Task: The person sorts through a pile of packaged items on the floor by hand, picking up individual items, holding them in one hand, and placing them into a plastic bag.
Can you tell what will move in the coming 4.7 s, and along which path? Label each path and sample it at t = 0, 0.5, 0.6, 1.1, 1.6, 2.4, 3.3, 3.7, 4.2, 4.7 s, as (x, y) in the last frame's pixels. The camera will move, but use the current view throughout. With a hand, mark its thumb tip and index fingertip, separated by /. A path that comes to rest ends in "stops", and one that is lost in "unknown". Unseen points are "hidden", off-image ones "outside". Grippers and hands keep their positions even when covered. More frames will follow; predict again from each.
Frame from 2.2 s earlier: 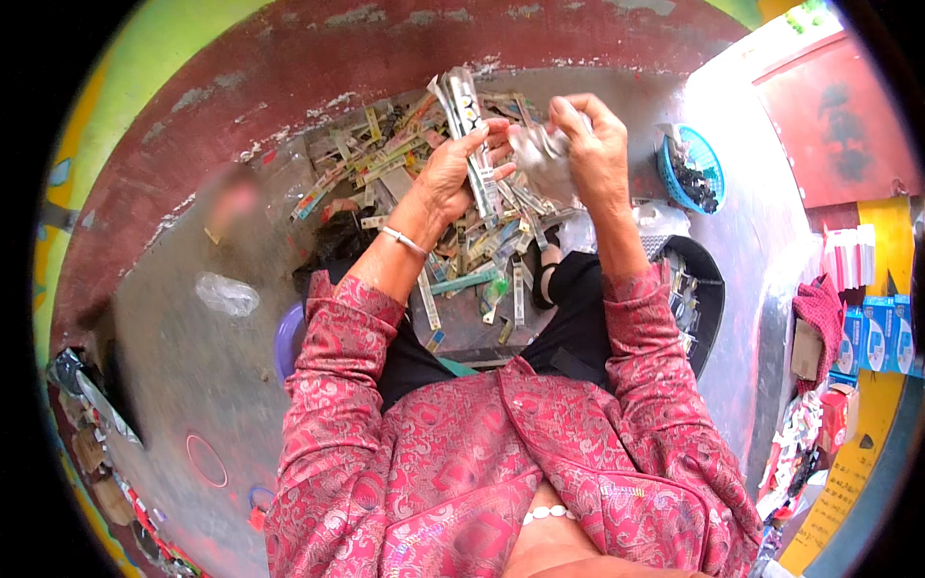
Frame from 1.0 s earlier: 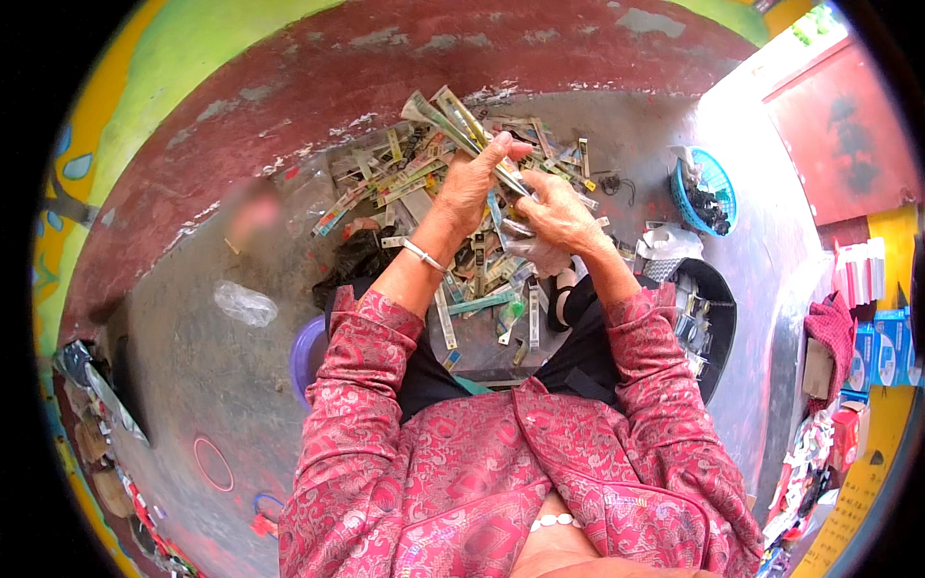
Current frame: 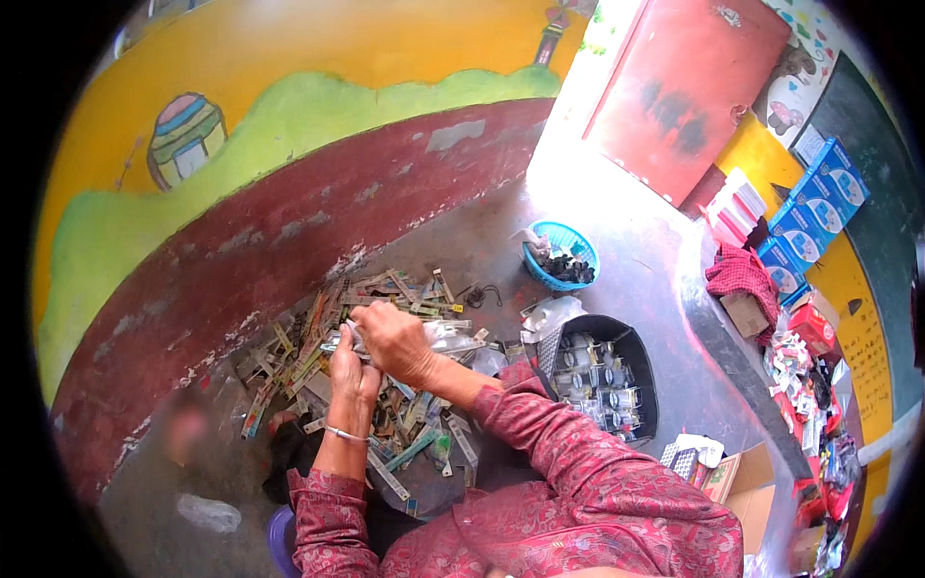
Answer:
bunch of slim pen refill packets: (412, 340) (311, 323) (325, 329) (403, 305) (385, 324) (374, 328) (368, 332) (374, 334) (370, 344) (382, 352)
crumpled grey-white cloth: (373, 338) (417, 365) (382, 387) (425, 339) (420, 364) (417, 361) (436, 322) (419, 359) (424, 357) (416, 298)
left hand: (331, 323)/(350, 318) (260, 334)/(275, 318) (276, 328)/(292, 309) (363, 353)/(352, 325) (399, 369)/(402, 363) (382, 357)/(388, 352) (381, 352)/(389, 344) (375, 348)/(390, 352) (391, 364)/(390, 354) (398, 379)/(400, 369)
right hand: (365, 320)/(363, 308) (388, 317)/(385, 331) (359, 328)/(349, 342) (396, 293)/(393, 301) (376, 329)/(380, 341) (385, 323)/(386, 324) (421, 267)/(424, 294) (388, 324)/(388, 321) (391, 322)/(381, 311) (416, 262)/(417, 252)

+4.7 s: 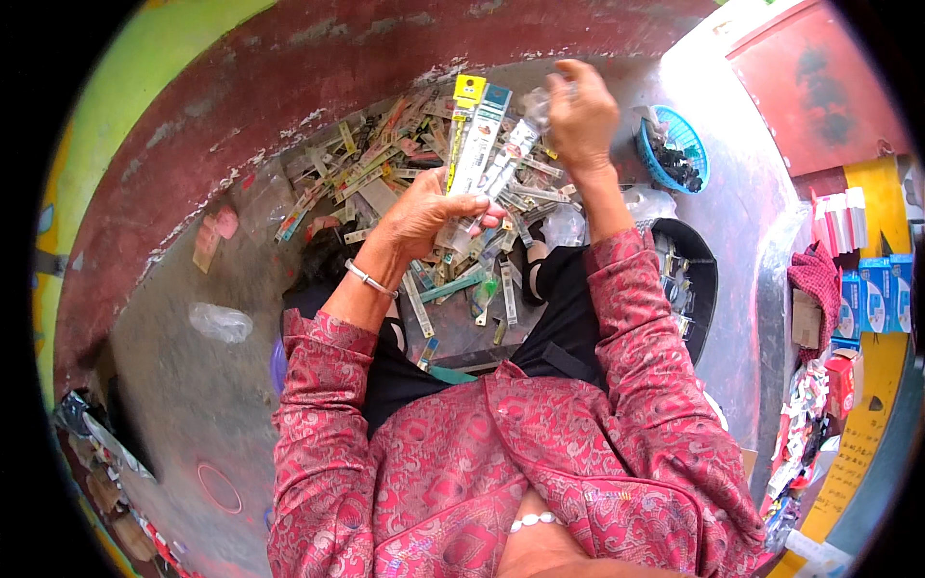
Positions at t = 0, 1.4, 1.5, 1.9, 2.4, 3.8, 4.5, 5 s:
bunch of slim pen refill packets: (477, 162) (476, 152) (477, 152) (464, 150) (469, 153) (509, 76) (423, 129) (417, 128)
crumpled grey-white cloth: (541, 113) (525, 184) (523, 181) (537, 130) (587, 121) (548, 130) (493, 177) (484, 204)
left hand: (487, 199)/(492, 188) (472, 164)/(481, 163) (478, 167)/(486, 159) (477, 171)/(476, 154) (480, 182)/(481, 162) (453, 144)/(448, 110) (410, 106)/(431, 100) (372, 119)/(408, 99)
right hand: (557, 73)/(560, 63) (500, 123)/(495, 116) (500, 121)/(496, 113) (543, 88)/(548, 97) (602, 65)/(598, 76) (581, 84)/(579, 82) (488, 116)/(481, 112) (455, 154)/(451, 143)

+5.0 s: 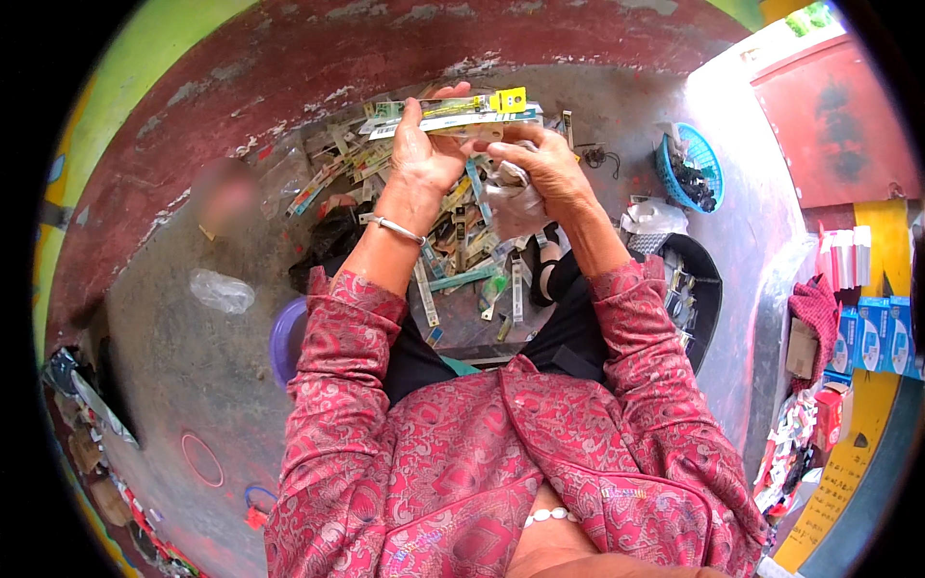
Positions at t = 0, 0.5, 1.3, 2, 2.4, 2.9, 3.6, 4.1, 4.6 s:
bunch of slim pen refill packets: (454, 117) (445, 118) (473, 131) (451, 148) (466, 128) (467, 125) (494, 140) (506, 164) (502, 168)
crumpled grey-white cloth: (515, 199) (507, 196) (463, 159) (533, 241) (517, 244) (555, 224) (598, 154) (558, 191) (559, 187)
left hand: (409, 102)/(448, 86) (411, 89)/(425, 81) (452, 91)/(477, 93) (464, 102)/(482, 104) (473, 100)/(499, 100) (481, 129)/(491, 132) (494, 149)/(518, 159) (497, 139)/(540, 184) (519, 174)/(532, 167)
right hand: (493, 147)/(488, 136) (492, 143)/(488, 139) (466, 121)/(474, 112) (466, 207)/(474, 204) (475, 190)/(465, 202) (509, 166)/(514, 182) (594, 98)/(577, 113) (520, 130)/(514, 128) (540, 104)/(529, 131)

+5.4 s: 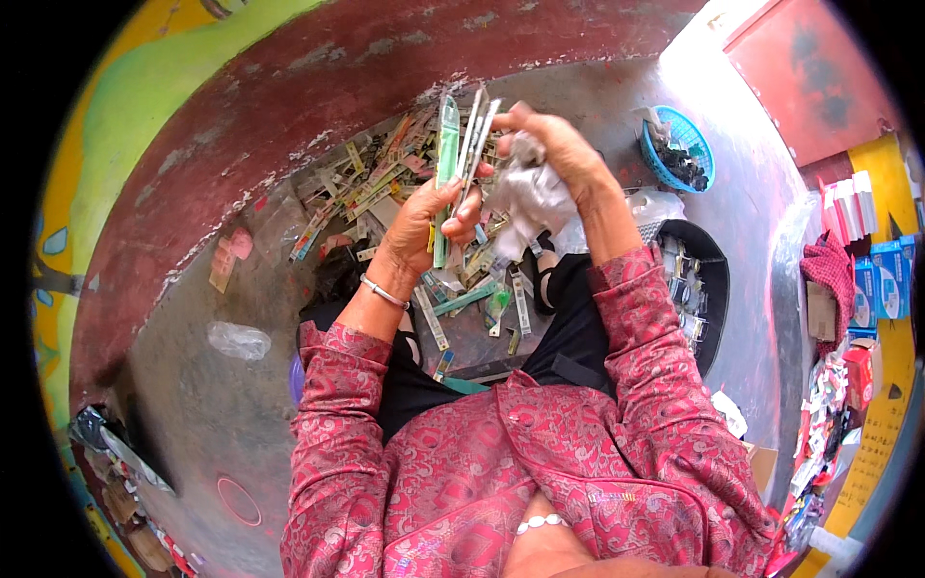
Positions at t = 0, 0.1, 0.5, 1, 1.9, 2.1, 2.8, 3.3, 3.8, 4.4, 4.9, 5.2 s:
bunch of slim pen refill packets: (457, 173) (463, 177) (467, 176) (460, 181) (461, 178) (462, 183) (469, 187) (465, 196) (467, 182) (474, 190) (476, 198) (462, 203)
crumpled grey-white cloth: (529, 195) (525, 207) (525, 198) (540, 172) (523, 214) (529, 191) (535, 193) (504, 183) (521, 213) (535, 191) (548, 131) (531, 224)
left hand: (455, 177)/(488, 171) (461, 184)/(494, 186) (474, 184)/(490, 188) (479, 198)/(488, 185) (475, 196)/(483, 194) (454, 176)/(489, 187) (484, 216)/(506, 196) (487, 232)/(501, 221) (446, 202)/(505, 219) (488, 207)/(502, 213) (482, 223)/(493, 226) (474, 214)/(484, 222)
right hand: (515, 103)/(492, 130) (479, 141)/(471, 149) (488, 148)/(482, 146) (521, 107)/(515, 105) (483, 154)/(485, 157) (492, 140)/(486, 132) (501, 127)/(515, 128) (493, 119)/(495, 111) (484, 164)/(449, 157) (499, 131)/(500, 137) (566, 85)/(562, 73) (502, 164)/(456, 133)

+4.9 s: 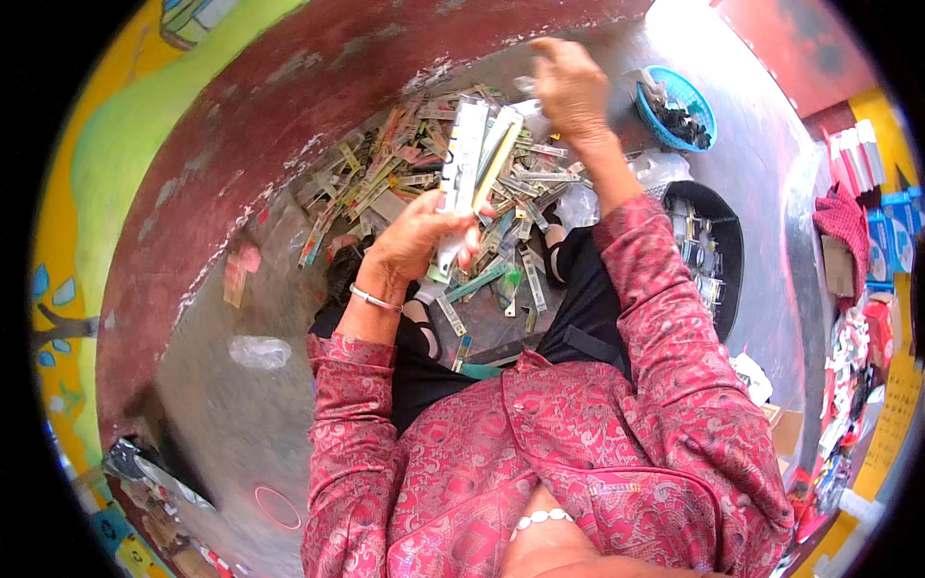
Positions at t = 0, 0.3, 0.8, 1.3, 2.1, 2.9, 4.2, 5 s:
bunch of slim pen refill packets: (465, 185) (452, 193) (483, 91) (410, 162) (442, 169) (468, 189) (473, 191) (472, 163)
crumpled grey-white cloth: (532, 107) (526, 204) (510, 220) (516, 248) (550, 111) (528, 207) (460, 147) (524, 186)
left hand: (474, 210)/(487, 211) (464, 202)/(477, 208) (388, 145)/(423, 142) (420, 154)/(446, 168) (462, 174)/(475, 177) (494, 213)/(505, 218) (483, 205)/(490, 200) (450, 168)/(480, 173)
right hand: (544, 58)/(537, 46) (489, 147)/(436, 123) (458, 154)/(459, 167) (446, 214)/(460, 214) (554, 54)/(551, 77) (457, 179)/(453, 174) (465, 102)/(463, 93) (460, 134)/(458, 138)

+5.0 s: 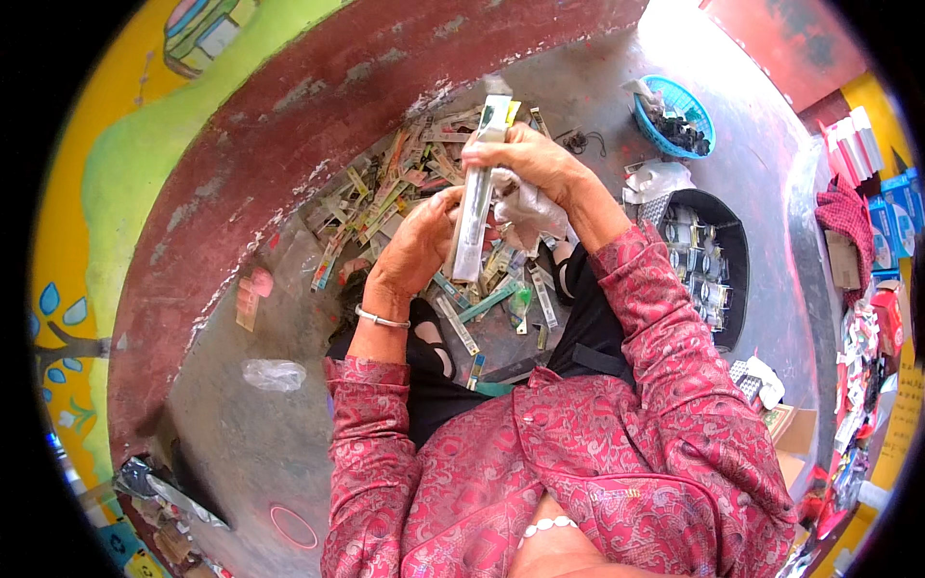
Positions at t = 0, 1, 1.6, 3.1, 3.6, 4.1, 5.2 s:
bunch of slim pen refill packets: (478, 188) (462, 192) (453, 193) (410, 182) (353, 215) (429, 202) (507, 202)
crumpled grey-white cloth: (529, 208) (555, 111) (496, 208) (497, 238) (427, 232) (654, 142) (542, 182)
left hand: (458, 194)/(487, 197) (474, 218)/(482, 198) (474, 215)/(478, 215) (414, 174)/(439, 166) (349, 171)/(368, 171) (431, 184)/(445, 186) (523, 218)/(522, 218)
right hand: (465, 161)/(463, 164) (549, 70)/(558, 73) (444, 169)/(453, 179) (430, 216)/(436, 215) (403, 191)/(410, 182) (648, 97)/(641, 99) (610, 207)/(614, 212)

